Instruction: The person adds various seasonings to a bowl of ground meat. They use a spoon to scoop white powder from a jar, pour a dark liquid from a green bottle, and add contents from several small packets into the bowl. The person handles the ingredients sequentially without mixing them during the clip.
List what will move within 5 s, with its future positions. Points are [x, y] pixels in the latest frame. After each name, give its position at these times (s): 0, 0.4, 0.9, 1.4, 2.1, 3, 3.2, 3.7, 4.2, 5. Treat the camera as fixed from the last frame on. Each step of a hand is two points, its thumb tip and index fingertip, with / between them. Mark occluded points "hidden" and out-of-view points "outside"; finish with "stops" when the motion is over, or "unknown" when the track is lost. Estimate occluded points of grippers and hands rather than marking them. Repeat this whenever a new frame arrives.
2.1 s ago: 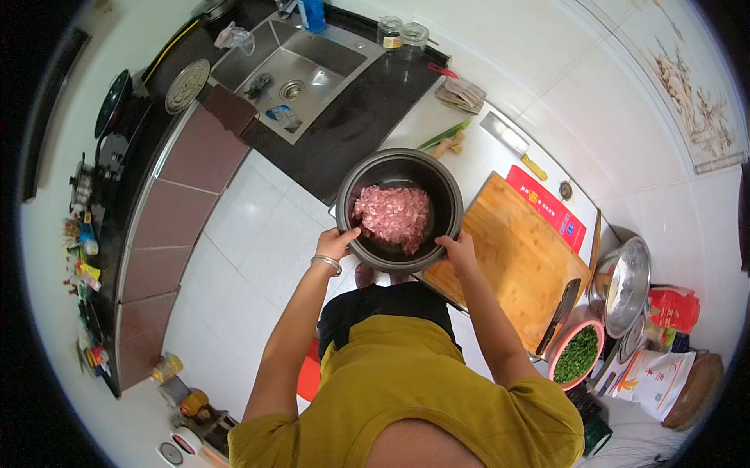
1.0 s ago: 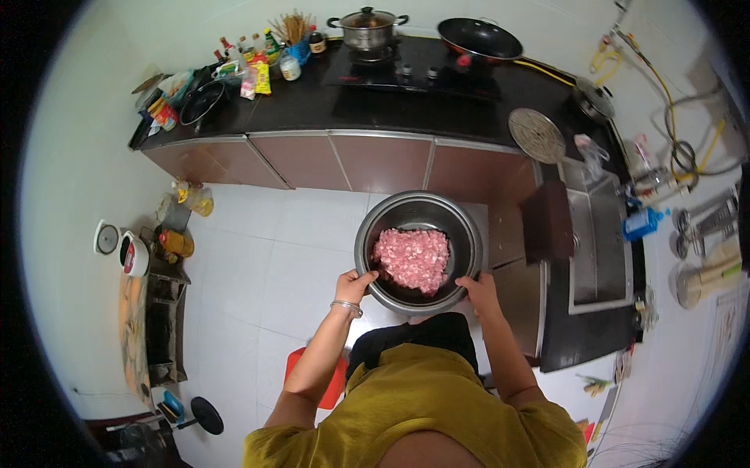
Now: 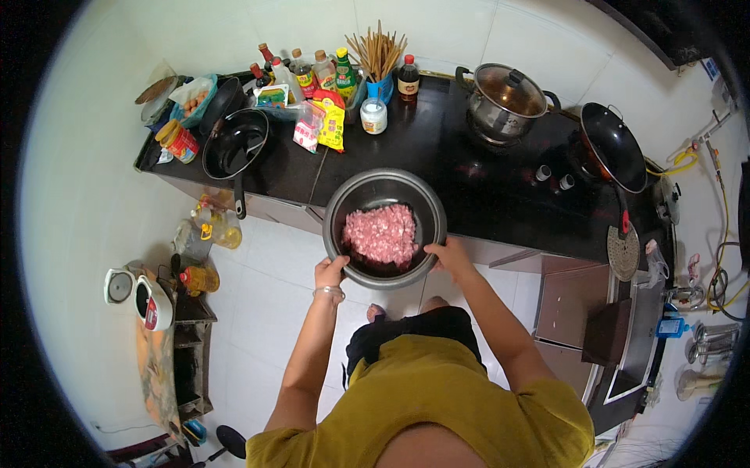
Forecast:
dark metal bowl of ground meat: [384, 228] [377, 192] [376, 181] stops
glass jar of white powder: [374, 116] [374, 116] [374, 116] [374, 116] [373, 122] [330, 119] [312, 137] [291, 153] [297, 151] [306, 138]
small metal spoon: hidden hidden hidden hidden hidden [338, 101] [316, 117] [283, 130] [291, 132] [312, 112]
left hand: [347, 256]/[341, 261] [343, 217]/[342, 220] [344, 202]/[343, 207] [326, 186]/[320, 186] [319, 189]/[312, 183] [341, 148]/[302, 107] [324, 162]/[299, 112] [307, 172]/[275, 135] [315, 170]/[281, 136] [323, 155]/[290, 126]
right hand: [426, 247]/[427, 243] [415, 204]/[419, 202] [414, 205]/[428, 187] [397, 137]/[412, 124] [370, 129]/[386, 111] [334, 131]/[342, 108] [315, 146]/[317, 122] [287, 129]/[285, 119] [293, 131]/[295, 128] [313, 98]/[319, 104]

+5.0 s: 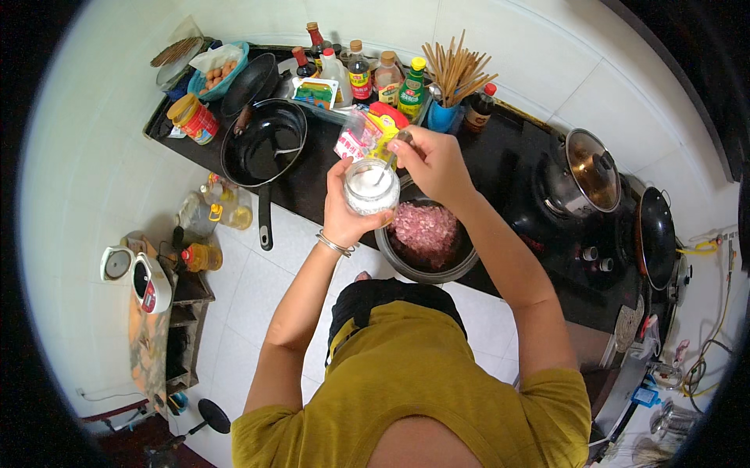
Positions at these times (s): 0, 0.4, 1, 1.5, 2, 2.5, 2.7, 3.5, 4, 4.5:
glass jar of white powder: [370, 187] [445, 206] [593, 367] [632, 419] [649, 416] [645, 411] [638, 406] [630, 396] [631, 400] [627, 402]
small metal spoon: [389, 161] [461, 158] [612, 323] [644, 393] [656, 398] [650, 397] [643, 394] [637, 389] [637, 392] [632, 394]
left hand: [389, 213]/[349, 161] [466, 231]/[411, 170] [580, 369]/[585, 324] [615, 418]/[637, 390] [635, 418]/[653, 393] [630, 415]/[649, 391] [623, 410]/[645, 389] [621, 407]/[637, 379] [619, 410]/[638, 383] [612, 412]/[632, 384]
right hand: [395, 145]/[399, 151] [479, 242]/[490, 234] [556, 374]/[568, 378] [601, 416]/[606, 420] [623, 420]/[628, 422] [625, 422]/[625, 422] [599, 416]/[598, 416] [577, 405]/[575, 405] [607, 416]/[605, 409] [632, 414]/[638, 400]

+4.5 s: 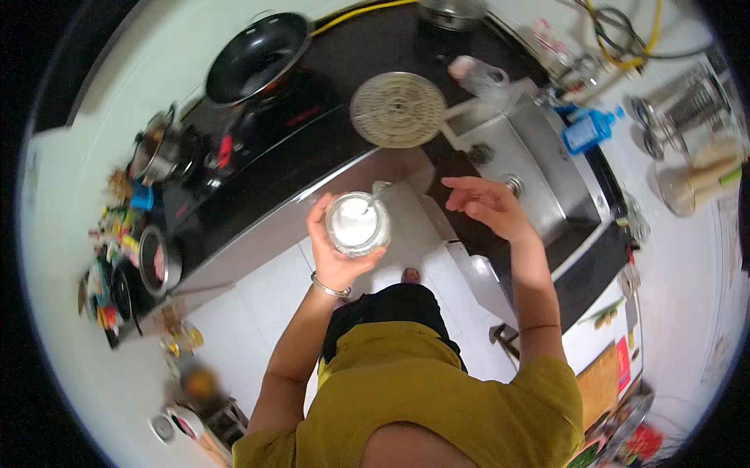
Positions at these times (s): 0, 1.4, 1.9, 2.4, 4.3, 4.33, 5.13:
glass jar of white powder: [357, 223] [137, 283] [135, 291] [137, 302] [132, 296] [132, 296] [137, 283]
small metal spoon: [373, 199] [123, 259] [129, 239] [152, 244] [149, 261] [147, 262] [128, 265]
left hand: [384, 251]/[328, 196] [148, 285]/[128, 285] [143, 291]/[126, 290] [144, 301]/[130, 301] [141, 296]/[124, 295] [141, 296]/[124, 295] [148, 287]/[126, 282]
right hand: [465, 211]/[449, 180] [115, 245]/[122, 255] [123, 221]/[129, 231] [149, 231]/[153, 239] [153, 262]/[149, 262] [150, 260]/[147, 261] [124, 256]/[129, 265]

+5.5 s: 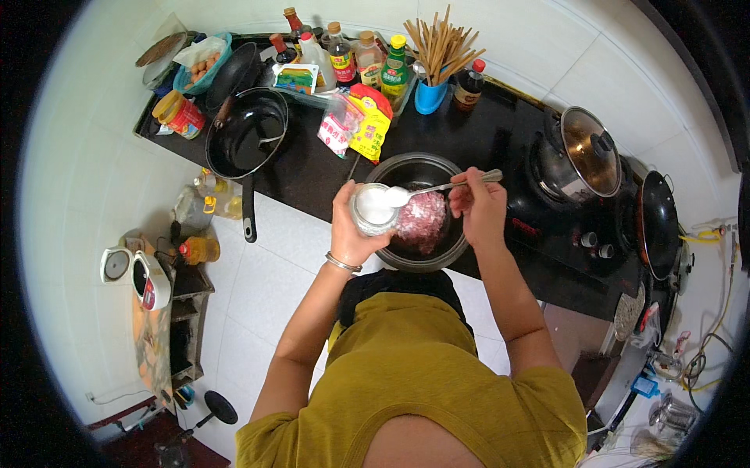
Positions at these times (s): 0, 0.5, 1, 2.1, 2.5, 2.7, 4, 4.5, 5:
glass jar of white powder: [374, 209] [343, 219] [343, 221] [352, 224] [357, 223] [363, 222] [344, 220] [347, 220] [356, 220]
small metal spoon: [441, 187] [433, 198] [453, 203] [458, 210] [457, 208] [447, 209] [432, 200] [458, 203] [459, 209]
left hand: [389, 231]/[350, 184] [365, 238]/[318, 198] [366, 240]/[319, 199] [375, 246]/[327, 199] [381, 246]/[333, 198] [384, 245]/[339, 196] [366, 241]/[320, 198] [368, 241]/[322, 198] [376, 242]/[332, 195]
right hand: [473, 170]/[456, 182] [455, 189]/[444, 197] [477, 195]/[464, 202] [472, 214]/[466, 213] [476, 211]/[467, 211] [474, 209]/[461, 214] [452, 189]/[441, 199] [476, 198]/[466, 203] [474, 214]/[467, 214]

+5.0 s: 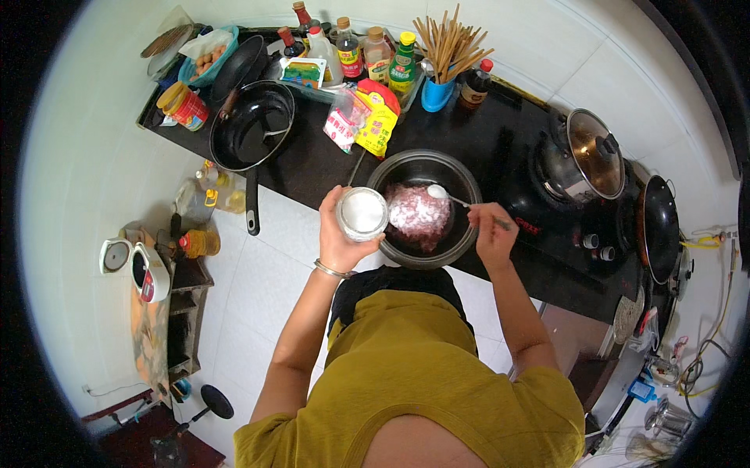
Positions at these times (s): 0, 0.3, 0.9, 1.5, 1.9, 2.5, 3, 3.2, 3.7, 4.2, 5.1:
glass jar of white powder: [361, 214] [373, 217] [377, 216] [357, 216] [357, 214] [360, 218] [366, 221] [374, 224] [399, 170] [443, 124] [432, 121]
small metal spoon: [465, 206] [409, 212] [418, 194] [445, 198] [465, 203] [440, 219] [464, 196] [439, 206] [428, 152] [465, 111] [453, 110]
left hand: [381, 237]/[338, 189] [390, 242]/[353, 192] [389, 239]/[355, 191] [379, 237]/[334, 191] [376, 236]/[334, 192] [383, 241]/[336, 193] [390, 245]/[340, 198] [401, 248]/[349, 199] [419, 193]/[373, 143] [451, 140]/[430, 99] [438, 137]/[425, 98]
right hand: [480, 211]/[473, 211] [425, 213]/[421, 216] [436, 173]/[422, 190] [464, 192]/[454, 198] [481, 205]/[473, 204] [449, 224]/[446, 223] [496, 191]/[477, 195] [465, 193]/[446, 201] [437, 137]/[426, 128] [467, 103]/[460, 108] [456, 133]/[465, 127]

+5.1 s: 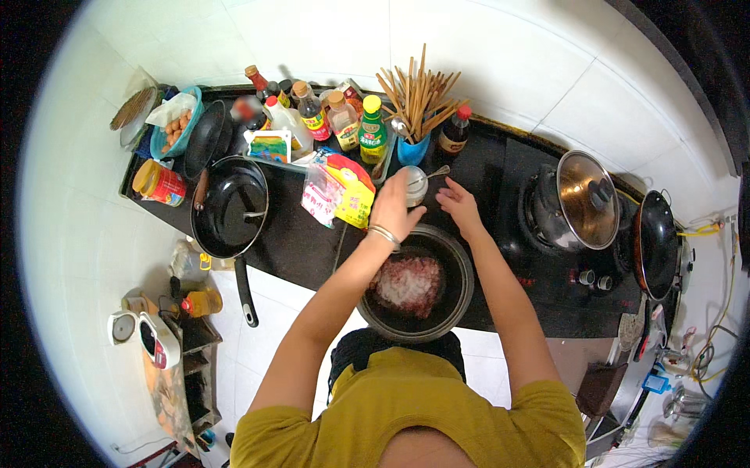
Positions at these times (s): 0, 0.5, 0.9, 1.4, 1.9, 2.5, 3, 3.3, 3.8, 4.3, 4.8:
green sauce bottle with yellow cap: [371, 130] [375, 136] [369, 131] [360, 163] [449, 324] [519, 356] [520, 350] [514, 324] [518, 327] [512, 327] [492, 349]
left hand: [419, 206]/[400, 166] [384, 116]/[362, 102] [371, 109]/[352, 98] [370, 121]/[338, 108] [461, 343]/[474, 296] [537, 346]/[553, 326] [535, 339]/[543, 315] [520, 324]/[525, 298] [522, 300]/[528, 297] [483, 342]/[499, 325] [459, 344]/[493, 325]
right hand: [438, 194]/[447, 180] [465, 241]/[466, 230] [468, 242]/[469, 232] [429, 252]/[446, 218] [437, 344]/[433, 303] [507, 379]/[487, 346] [505, 371]/[496, 336] [493, 340]/[516, 313] [492, 336]/[520, 314] [511, 355]/[504, 340] [515, 338]/[497, 312]

